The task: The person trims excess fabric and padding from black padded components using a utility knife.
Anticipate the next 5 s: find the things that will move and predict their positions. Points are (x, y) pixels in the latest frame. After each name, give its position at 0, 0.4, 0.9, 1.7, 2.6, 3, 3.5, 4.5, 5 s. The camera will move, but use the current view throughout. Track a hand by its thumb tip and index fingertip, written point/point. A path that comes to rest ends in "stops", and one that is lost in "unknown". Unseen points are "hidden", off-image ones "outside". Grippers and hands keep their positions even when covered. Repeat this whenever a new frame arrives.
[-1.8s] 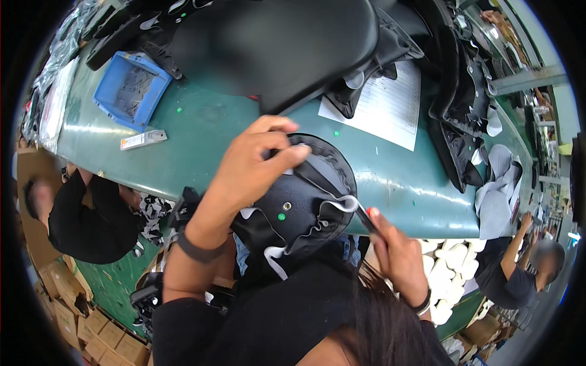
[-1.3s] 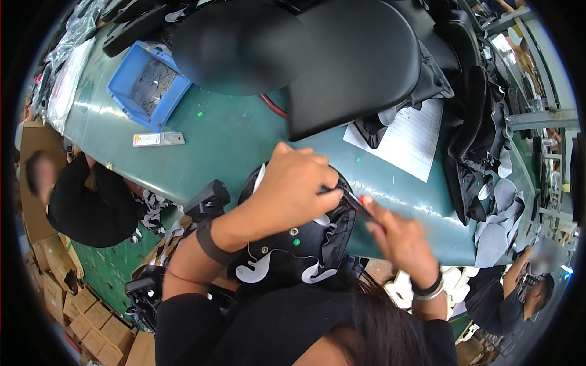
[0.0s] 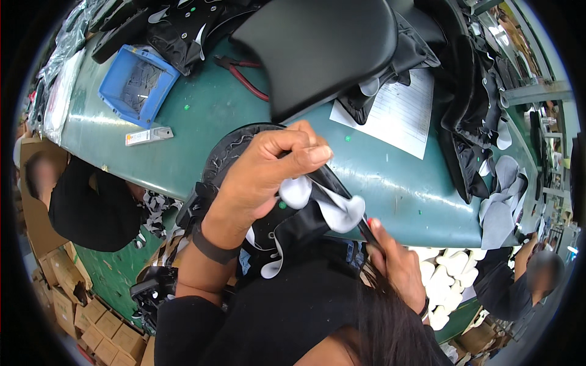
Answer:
red utility knife: (370, 234) (367, 208) (353, 184) (351, 229) (346, 224) (350, 198) (342, 221) (380, 142) (387, 170)
black padded seat: (279, 206) (252, 180) (268, 187) (269, 188) (246, 199) (271, 212) (264, 189) hidden hidden
black and grey fabric strip: (322, 203) (322, 203) (302, 164) (287, 183) (239, 191) (290, 225) (226, 207) hidden hidden
left hand: (329, 158)/(305, 177) (330, 194)/(314, 192) (318, 137)/(303, 136) (281, 122)/(266, 132) (220, 160)/(209, 184) (293, 198)/(282, 196) (243, 171)/(224, 188) outside unknown
right hand: (372, 248)/(376, 219) (371, 223)/(366, 190) (362, 211)/(362, 177) (367, 244)/(354, 219) (355, 244)/(349, 213) (357, 216)/(348, 185) (344, 240)/(350, 204) (372, 149)/(373, 138) (380, 175)/(381, 163)

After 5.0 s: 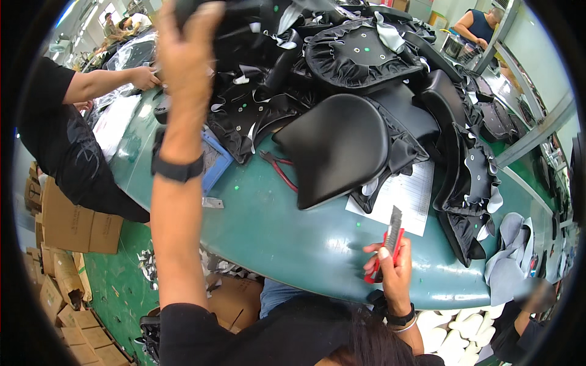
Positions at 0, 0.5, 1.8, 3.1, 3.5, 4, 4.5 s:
red utility knife: (388, 245) (373, 253) (377, 267) (352, 254) (348, 271) (351, 277) (351, 284)
black padded seat: (233, 27) (318, 267) (318, 266) (309, 258) (331, 256) (300, 245) (297, 247)
black and grey fabric strip: hidden (313, 240) (299, 238) (334, 251) (329, 243) (277, 236) (277, 241)
left hand: (216, 9)/outside (270, 252)/(267, 235) (346, 269)/(330, 268) (338, 249)/(327, 244) (345, 222)/(320, 229) (316, 262)/(318, 257) (329, 273)/(315, 270)
right hand: (382, 249)/(385, 240) (372, 263)/(374, 250) (389, 277)/(373, 262) (359, 279)/(364, 254) (349, 286)/(354, 265) (362, 291)/(355, 269) (354, 298)/(353, 272)

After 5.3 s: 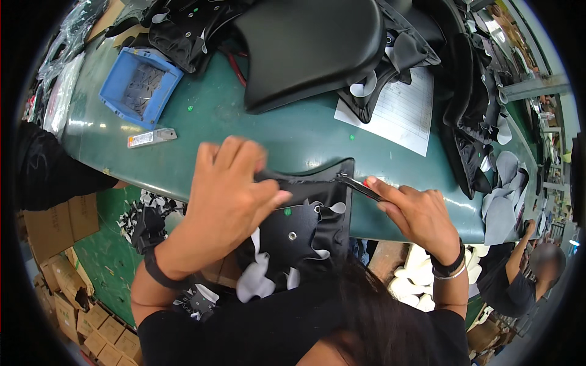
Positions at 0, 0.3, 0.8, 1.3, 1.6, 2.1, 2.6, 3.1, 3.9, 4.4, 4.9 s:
red utility knife: (364, 188) (359, 199) (359, 216) (361, 246) (366, 215) (376, 222) (376, 246) (373, 176) (360, 168) (365, 241) (384, 158)
black padded seat: (295, 224) (299, 212) (296, 223) (296, 216) (292, 212) (299, 190) (298, 196) (314, 209) (300, 215) (302, 215) (274, 188)
black and grey fabric strip: (279, 197) (259, 147) (296, 183) (283, 187) (299, 241) (307, 202) (317, 225) (323, 200) (313, 196) (157, 197) (211, 215)
left hand: (270, 190)/(245, 192) (140, 99)/(208, 135) (331, 174)/(302, 179) (250, 124)/(257, 148) (339, 217)/(317, 212) (311, 143)/(319, 160) (357, 200)/(344, 192) (333, 162)/(316, 154) (332, 190)/(310, 179) (31, 192)/(53, 204) (215, 182)/(219, 156)
right hand: (384, 209)/(373, 179) (366, 225)/(364, 190) (366, 233)/(369, 199) (374, 264)/(367, 237) (388, 237)/(376, 208) (384, 239)/(384, 210) (368, 265)/(379, 232) (395, 191)/(378, 165) (380, 183)/(364, 156) (365, 262)/(372, 232) (365, 179)/(361, 148)

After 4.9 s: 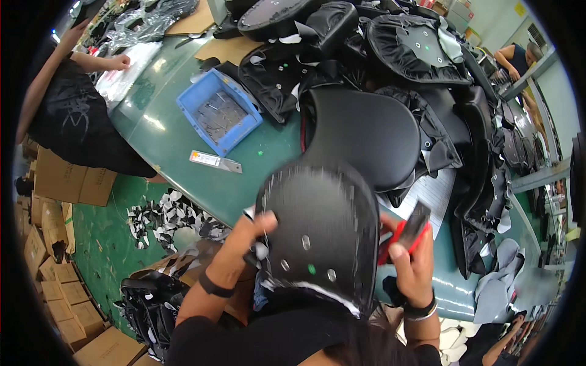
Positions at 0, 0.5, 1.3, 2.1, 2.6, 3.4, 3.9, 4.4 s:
red utility knife: (407, 233) (426, 172) (404, 275) (398, 236) (379, 251) (380, 270) (382, 255) (377, 240)
black padded seat: (316, 238) (225, 35) stops
black padded seat: (362, 135) (363, 140) (355, 226) (329, 255) (327, 256) (328, 254) (317, 248) (311, 242)
black and grey fabric strip: (256, 242) (291, 230) hidden hidden hidden hidden hidden hidden
black and grey fabric strip: hidden hidden hidden (335, 226) (325, 230) (318, 228) (297, 220) (297, 229)
left hand: (274, 218)/(276, 198) (279, 275)/(267, 262) (328, 257)/(329, 235) (354, 277)/(372, 255) (346, 270)/(353, 257) (364, 267)/(345, 259) (361, 254)/(352, 237) (296, 215)/(277, 217)
right hand: (392, 245)/(393, 223) (406, 174)/(418, 168) (378, 284)/(386, 260) (399, 250)/(401, 233) (392, 266)/(375, 243) (391, 291)/(387, 266) (392, 277)/(392, 251) (390, 265)/(386, 238)

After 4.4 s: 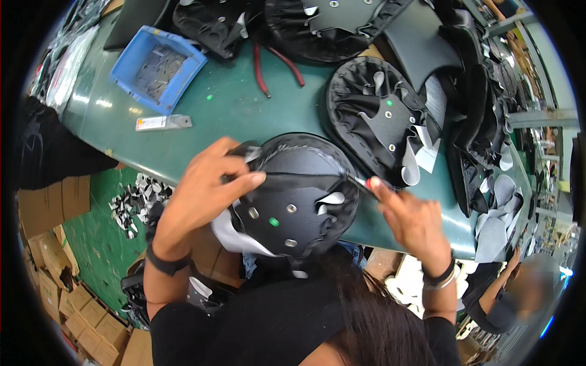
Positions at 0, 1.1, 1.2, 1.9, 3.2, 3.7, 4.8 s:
red utility knife: (366, 185) (367, 236) (372, 232) (380, 244) (358, 204) (336, 236) (360, 200)
black padded seat: (288, 197) (298, 210) (299, 212) (310, 214) (265, 173) (280, 177) (271, 187)
black and grey fabric strip: (266, 188) (284, 177) (289, 210) (310, 192) (312, 206) (266, 192) (293, 213)
left hand: (261, 171)/(239, 177) (309, 157)/(278, 173) (304, 164)/(276, 181) (323, 170)/(284, 175) (358, 163)/(334, 166) (250, 128)/(233, 135) (281, 197)/(260, 200)
right hand: (385, 212)/(377, 181) (376, 248)/(374, 221) (378, 248)/(377, 221) (385, 260)/(384, 232) (350, 220)/(358, 196) (350, 252)/(342, 227) (380, 223)/(371, 196)

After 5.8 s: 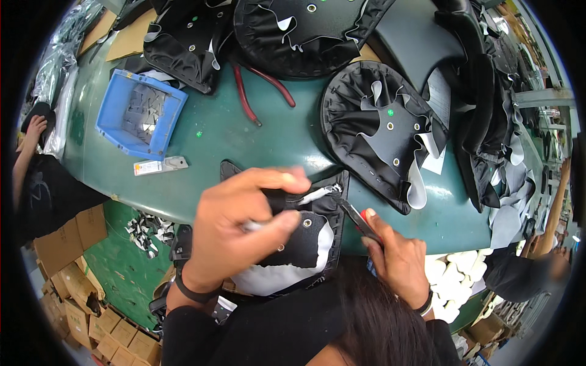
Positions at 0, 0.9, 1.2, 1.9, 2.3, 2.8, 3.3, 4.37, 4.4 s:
red utility knife: (361, 221) (355, 230) (381, 233) (462, 180) (446, 169) (445, 202) (412, 209) (401, 246) (403, 255)
black padded seat: (286, 233) (282, 230) (281, 226) (109, 11) outside outside hidden hidden hidden
black padded seat: (383, 130) (383, 130) (383, 130) (383, 130) (381, 157) (328, 221) (343, 229) (362, 229) (371, 228)
black and grey fabric strip: (284, 206) (283, 265) (227, 290) hidden hidden hidden hidden hidden hidden
left hand: (297, 222)/(268, 231) (308, 255)/(266, 246) (207, 332)/(199, 312) (162, 74)/(195, 62) (339, 119)/(311, 110) (289, 186)/(276, 156) (359, 240)/(371, 221) (377, 229)/(346, 228) (374, 226)/(339, 224)
right hand: (370, 244)/(372, 212) (359, 249)/(361, 217) (369, 246)/(386, 220) (450, 182)/(455, 176) (435, 179)/(436, 161) (432, 205)/(438, 193) (412, 221)/(416, 197) (412, 267)/(409, 241) (412, 274)/(411, 248)

